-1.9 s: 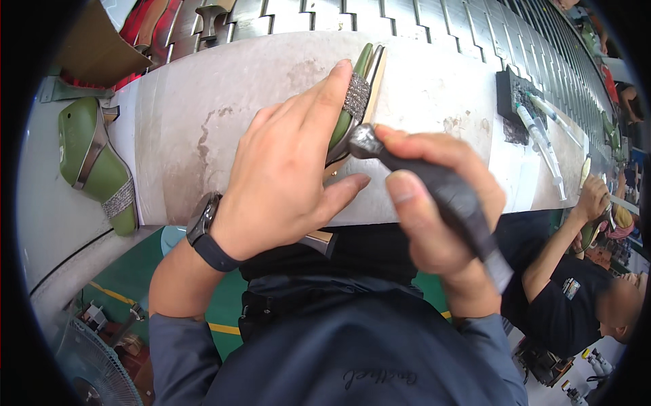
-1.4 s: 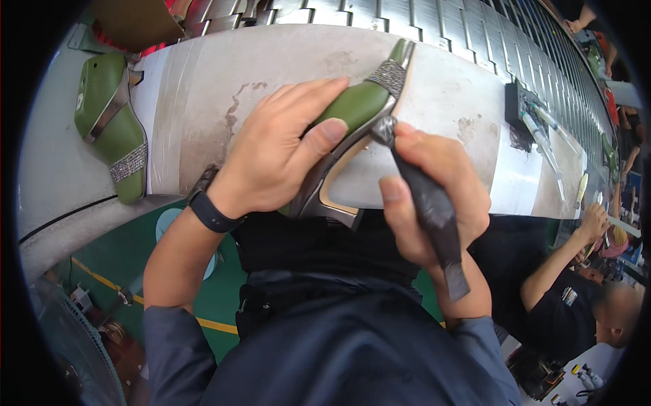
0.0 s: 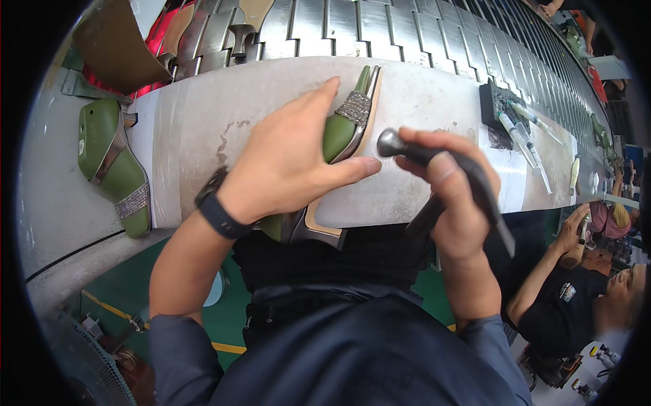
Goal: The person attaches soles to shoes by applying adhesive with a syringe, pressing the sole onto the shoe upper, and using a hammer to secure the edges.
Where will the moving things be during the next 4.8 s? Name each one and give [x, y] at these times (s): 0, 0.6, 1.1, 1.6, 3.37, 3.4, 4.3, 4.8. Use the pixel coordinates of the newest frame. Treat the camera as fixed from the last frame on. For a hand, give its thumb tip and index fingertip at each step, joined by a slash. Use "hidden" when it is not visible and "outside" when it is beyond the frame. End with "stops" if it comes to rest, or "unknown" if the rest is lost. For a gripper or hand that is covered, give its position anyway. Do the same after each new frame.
green-lasted high-heel sandal with tan sole: [328, 152] [310, 86] [356, 166] [269, 281] [275, 170] [276, 170] [271, 177] [270, 178]
black cobbler's hammer: [448, 173] [433, 97] [556, 348] [482, 365] [390, 231] [389, 225] [369, 322] [406, 261]
left hand: [362, 149]/[334, 79] [352, 125]/outside [416, 175]/[436, 29] [389, 282]/[346, 256] [323, 233]/[315, 228] [324, 233]/[317, 228] [337, 228]/[309, 213] [322, 222]/[316, 210]
right hand: [430, 152]/[421, 129] [411, 68]/[400, 71] [509, 390]/[510, 214] [450, 397]/[421, 283] [365, 253]/[356, 217] [367, 250]/[357, 213] [341, 310]/[333, 288] [380, 273]/[390, 232]

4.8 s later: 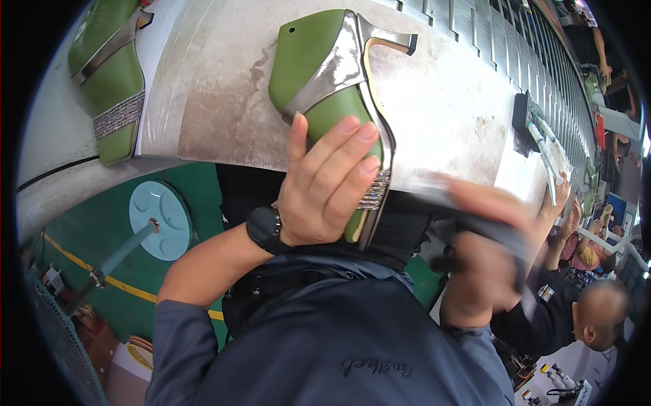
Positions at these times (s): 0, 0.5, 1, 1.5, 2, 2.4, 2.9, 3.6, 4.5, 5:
green-lasted high-heel sandal with tan sole: [331, 107] [334, 103] [331, 110] [344, 121] [338, 109] [303, 78] [418, 92] [508, 29] stops
black cobbler's hammer: [478, 228] [470, 200] [466, 104] [457, 86] [460, 68] [455, 112] stops
left hand: [360, 176]/[370, 159] [368, 178]/[375, 162] [369, 191]/[376, 181] [381, 212]/[389, 196] [373, 185]/[378, 175] [307, 182]/[265, 126] [258, 110]/[242, 63] [309, 77]/[299, 38] outside unknown
right hand: [444, 239]/[464, 196] [443, 210]/[442, 166] [433, 93]/[414, 96] [425, 58]/[412, 51] [420, 55]/[403, 65] [470, 131]/[474, 92] [500, 125]/[444, 88] [451, 0]/outside [444, 17]/[418, 11] [445, 37]/[415, 33]

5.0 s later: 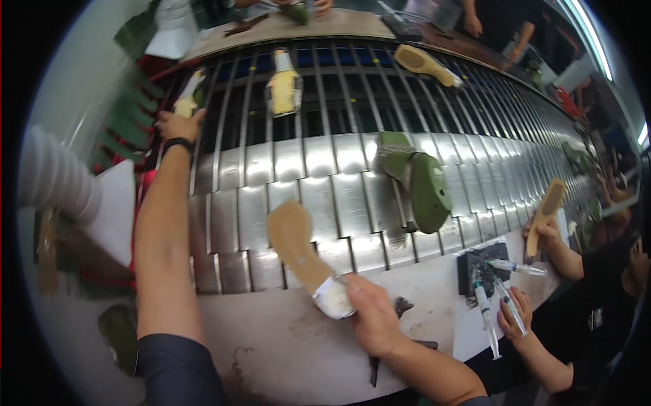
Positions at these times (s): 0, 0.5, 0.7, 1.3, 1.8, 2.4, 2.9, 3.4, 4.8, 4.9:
tan sole with metallic heel: [305, 256] [304, 268] [325, 258] [358, 313] [316, 368] [304, 359] [301, 318] outside outside outside
green-lasted sandal upper with rhinestone strap: [189, 94] [182, 117] [197, 165] [229, 374] [215, 374] [221, 367] outside outside outside outside
left hand: [202, 109]/[159, 111] [194, 144]/[153, 133] [219, 203]/[165, 181] [222, 385]/[190, 377] [218, 380]/[187, 375] [215, 378]/[186, 372] outside outside/[154, 398] outside outside
right hand: [349, 285]/[327, 284] [316, 283]/[312, 285] [330, 273]/[331, 261] [330, 324]/[348, 312] [288, 363]/[300, 369] [285, 369]/[313, 382] [280, 367]/[307, 375] outside/[400, 405] outside outside

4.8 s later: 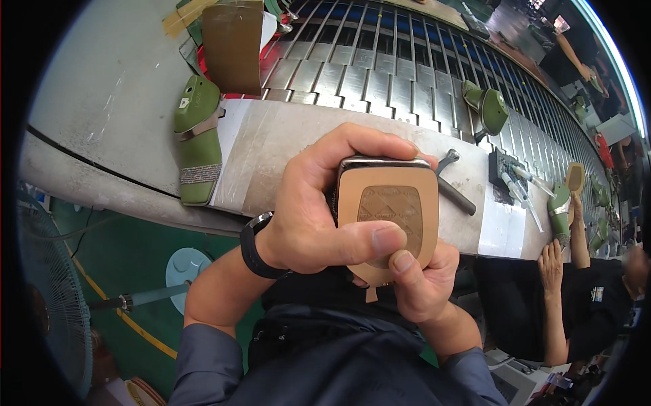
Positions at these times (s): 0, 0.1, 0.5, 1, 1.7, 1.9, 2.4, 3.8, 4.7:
tan sole with metallic heel: [388, 221] [385, 223] [378, 222] [396, 208] [414, 180] [414, 178] [340, 238] [262, 212] [365, 223]
green-lasted sandal upper with rhinestone strap: [351, 175] [347, 174] [339, 176] [350, 188] [368, 182] [367, 179] [328, 195] [287, 186] [372, 197]
left hand: [398, 238]/[401, 138] [395, 241]/[399, 142] [387, 243]/[394, 144] [318, 90]/[408, 106] [380, 101]/[415, 86] [385, 134]/[406, 87] [301, 189]/[309, 182] [222, 149]/[216, 147] [268, 181]/[318, 169]
right hand: [394, 246]/[370, 251] [391, 248]/[368, 253] [385, 249]/[361, 252] [406, 220]/[375, 227] [434, 179]/[403, 179] [430, 182]/[399, 184] [352, 259]/[340, 271] [296, 222]/[319, 228] [455, 223]/[435, 203]

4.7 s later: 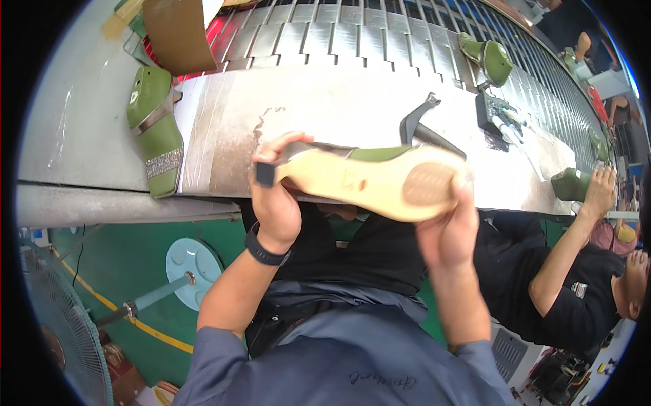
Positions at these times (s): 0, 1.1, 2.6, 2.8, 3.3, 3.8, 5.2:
tan sole with metallic heel: [361, 185] [328, 192] [370, 175] [368, 168] [371, 169] [378, 169] [313, 164]
green-lasted sandal upper with rhinestone strap: [366, 154] [309, 181] [345, 174] [341, 167] [343, 168] [350, 167] [299, 135]
left hand: [245, 154]/[300, 131] [249, 114]/[339, 117] [354, 67]/[370, 97] [355, 62]/[369, 86] [360, 73]/[365, 86] [364, 70]/[362, 89] [294, 196]/[266, 159]
right hand: [460, 177]/[436, 156] [329, 169]/[332, 150] [352, 111]/[383, 114] [341, 101]/[382, 96] [354, 149]/[378, 153] [355, 141]/[383, 152] [341, 152]/[334, 103]

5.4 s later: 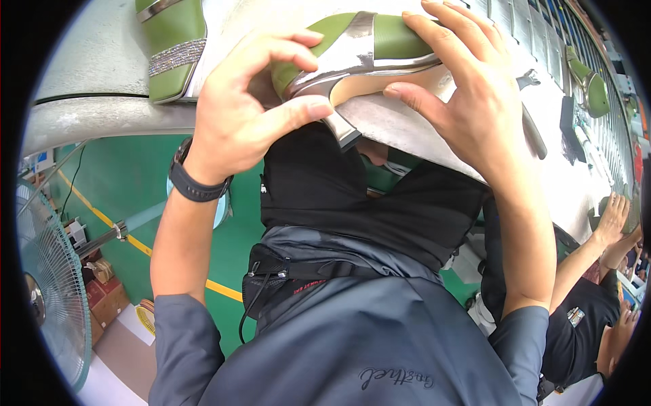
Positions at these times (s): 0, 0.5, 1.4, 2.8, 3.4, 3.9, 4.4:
black cobbler's hammer: [528, 114] [528, 114] [528, 114] [525, 104] [542, 76] [536, 49] [539, 68]
tan sole with metallic heel: [374, 87] [366, 91] [394, 82] [438, 85] [448, 86] [459, 80] [458, 83]
green-lasted sandal upper with rhinestone strap: [364, 46] [363, 45] [391, 37] [420, 58] [437, 67] [431, 61] [433, 65]
left hand: [322, 107]/[315, 58] [368, 78]/[358, 15] [394, 73]/[384, 9] [407, 99]/[462, 22] [414, 114]/[457, 17] [416, 118]/[451, 19] [414, 115]/[450, 19]
right hand: [406, 86]/[421, 18] [396, 93]/[402, 48] [417, 56]/[438, 18] [516, 89]/[495, 67] [531, 74]/[509, 63] [524, 39]/[510, 51] [515, 82]/[510, 50]

